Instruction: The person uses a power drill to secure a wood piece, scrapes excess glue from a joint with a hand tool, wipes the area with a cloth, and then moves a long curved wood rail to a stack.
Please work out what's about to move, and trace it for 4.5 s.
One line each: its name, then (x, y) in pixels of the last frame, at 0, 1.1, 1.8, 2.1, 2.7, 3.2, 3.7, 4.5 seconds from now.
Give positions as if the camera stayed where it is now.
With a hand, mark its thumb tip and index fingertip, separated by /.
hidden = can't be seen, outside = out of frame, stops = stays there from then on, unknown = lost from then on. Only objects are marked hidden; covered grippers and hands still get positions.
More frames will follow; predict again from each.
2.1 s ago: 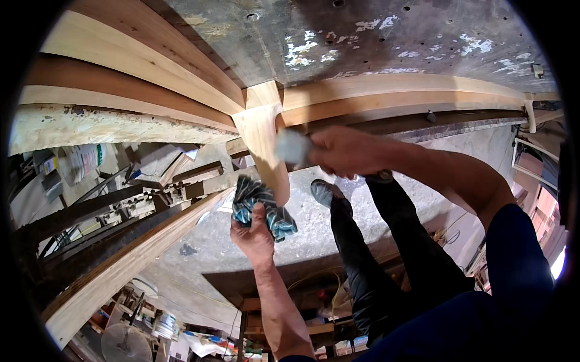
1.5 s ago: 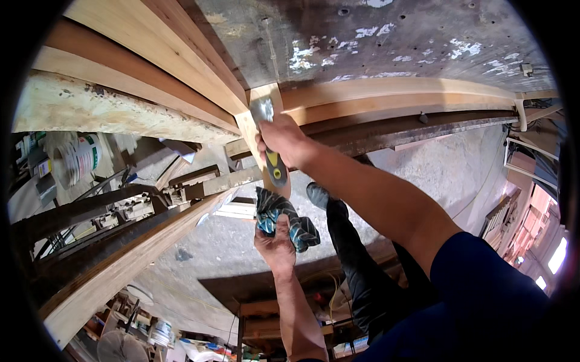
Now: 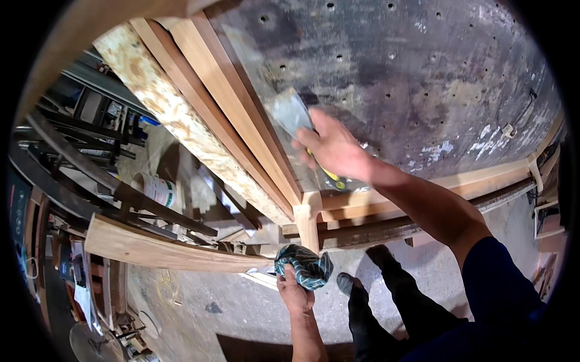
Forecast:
teal striped cloth: (304, 265) (274, 145) (247, 154) (255, 149) (241, 144) (246, 143) (254, 122) (258, 127)
scraper with gray and yellow handle: (306, 136) (241, 79) (311, 167) (335, 181) (235, 85) (262, 68) (251, 67) (251, 72)
left hand: (287, 264)/(289, 258) (276, 136)/(264, 140) (269, 145)/(244, 133) (268, 134)/(260, 128) (254, 137)/(243, 132) (261, 136)/(249, 127) (269, 117)/(257, 110) (275, 138)/(257, 128)
right hand: (300, 132)/(306, 138) (217, 52)/(220, 63) (300, 167)/(302, 165) (306, 169)/(306, 171) (202, 65)/(223, 82) (234, 38)/(243, 58) (230, 41)/(238, 51) (218, 39)/(229, 50)

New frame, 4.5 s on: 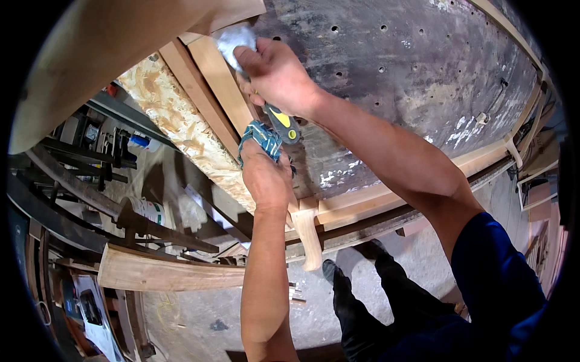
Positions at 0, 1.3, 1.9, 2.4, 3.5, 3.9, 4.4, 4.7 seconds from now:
teal striped cloth: (263, 140) (262, 100) (239, 101) (242, 99) (291, 101) (243, 99) (247, 112) (252, 109)
scraper with gray and yellow handle: (263, 89) (348, 124) (280, 43) (278, 35) (347, 161) (381, 162) (285, 43) (300, 37)
left hand: (279, 150)/(261, 142) (254, 78)/(237, 78) (253, 97)/(230, 97) (258, 95)/(233, 96) (316, 102)/(285, 86) (272, 91)/(245, 84) (259, 127)/(236, 106) (262, 127)/(237, 106)
right hand: (231, 56)/(240, 67) (332, 101)/(337, 112) outside/(266, 10) (266, 11)/(271, 30) (330, 142)/(333, 151) (373, 150)/(359, 142) (265, 3)/(270, 20) (280, 4)/(280, 20)

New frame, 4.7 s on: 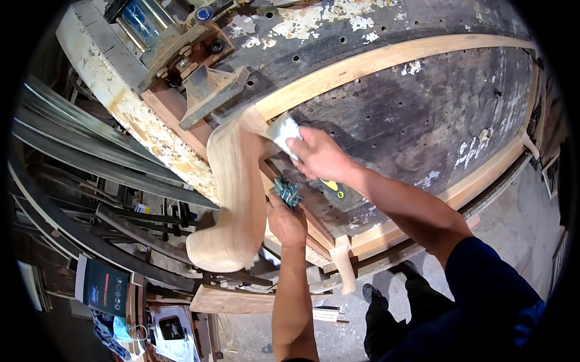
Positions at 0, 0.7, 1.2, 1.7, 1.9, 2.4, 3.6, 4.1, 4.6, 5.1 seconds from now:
teal striped cloth: (286, 192) (295, 246) (295, 256) (347, 273) (364, 278) (463, 271) hidden hidden hidden hidden
scraper with gray and yellow handle: (306, 158) (299, 163) (296, 152) (375, 293) (383, 294) (459, 307) hidden hidden hidden hidden
left hand: (295, 202)/(277, 192) (311, 249)/(295, 241) (313, 262)/(293, 251) (346, 283)/(338, 262) (371, 283)/(362, 261) (471, 280)/(450, 252) (529, 307)/(526, 302) (524, 250)/(519, 251) (539, 208)/(536, 213) (518, 105)/(521, 113)
right hand: (289, 137)/(291, 146) (277, 129)/(278, 134) (279, 129)/(277, 137) (359, 288)/(357, 290) (373, 293)/(371, 293) (470, 303)/(466, 307) unknown

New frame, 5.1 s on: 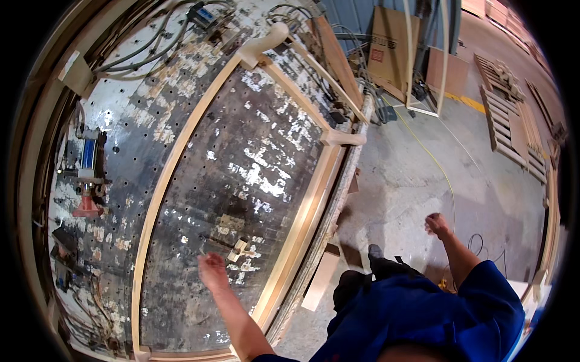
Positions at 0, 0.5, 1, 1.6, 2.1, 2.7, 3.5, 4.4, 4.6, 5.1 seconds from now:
wooden furniture frame with curved legs: (163, 181) (163, 181) (171, 183) (176, 185) (189, 189) (180, 169) (411, 24) (514, 57) (528, 66) hidden
left hand: (198, 257)/(206, 259) (137, 261)/(147, 255) (137, 258)/(142, 255) (136, 274)/(139, 266) (149, 308)/(146, 297) (135, 338)/(130, 329) (414, 138)/(387, 96) (517, 48)/(511, 38) (528, 52)/(523, 44) unknown
right hand: (426, 220)/(425, 223) (271, 166)/(275, 170) (176, 150)/(183, 160) (179, 151)/(179, 157) (192, 152)/(189, 161) (212, 83)/(193, 107) (455, 6)/outside unknown

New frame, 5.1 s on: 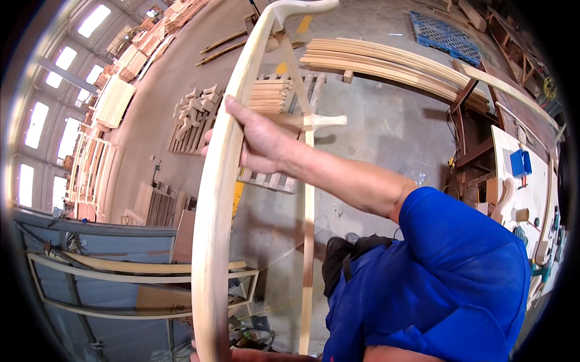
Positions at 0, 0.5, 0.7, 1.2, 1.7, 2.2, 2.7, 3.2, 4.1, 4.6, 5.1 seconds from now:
wooden furniture frame with curved legs: (211, 226) (241, 129) (256, 108) (273, 83) (273, 102) (272, 108) (268, 101) (267, 97) (271, 91) (276, 101) (277, 92)
left hand: outside (202, 208)/(193, 199) (217, 165)/(206, 164) (244, 110)/(231, 117) (248, 120)/(235, 129) (248, 131)/(239, 140) (255, 139)/(247, 147) (257, 143)/(250, 149) (258, 153)/(257, 154) (261, 128)/(245, 125) (271, 139)/(260, 144)
right hand: (231, 97)/(213, 123) (269, 45)/(259, 55) (281, 37)/(273, 45) (296, 31)/(286, 39) (291, 37)/(280, 48) (286, 45)/(278, 57) (292, 49)/(286, 61) (292, 54)/(289, 63) (292, 59)/(287, 68) (285, 69)/(284, 77) (280, 77)/(280, 82)

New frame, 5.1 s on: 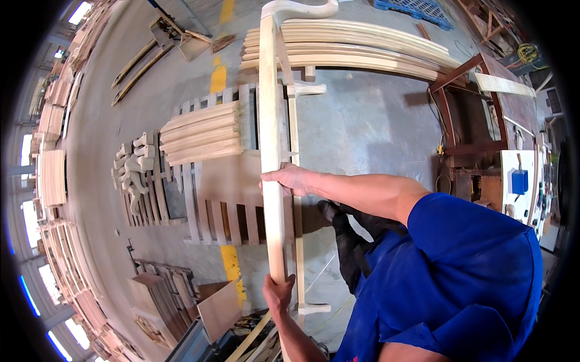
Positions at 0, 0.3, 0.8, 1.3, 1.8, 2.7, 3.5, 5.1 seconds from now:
wooden furniture frame with curved legs: (274, 213) (273, 206) (269, 207) (259, 134) (259, 134) (259, 134) (259, 134) hidden
left hand: (294, 276)/(280, 278) (295, 277)/(281, 278) (293, 276)/(274, 272) (270, 219)/(251, 206) (397, 114)/(392, 97) (397, 34)/(394, 31) (371, 34)/(363, 26) (369, 30)/(368, 33)
right hand: (263, 176)/(262, 179) (262, 176)/(261, 179) (261, 171)/(262, 181) (364, 178)/(369, 180) (422, 156)/(421, 160) (418, 67)/(415, 73) (416, 70)/(417, 74) (423, 60)/(424, 59)

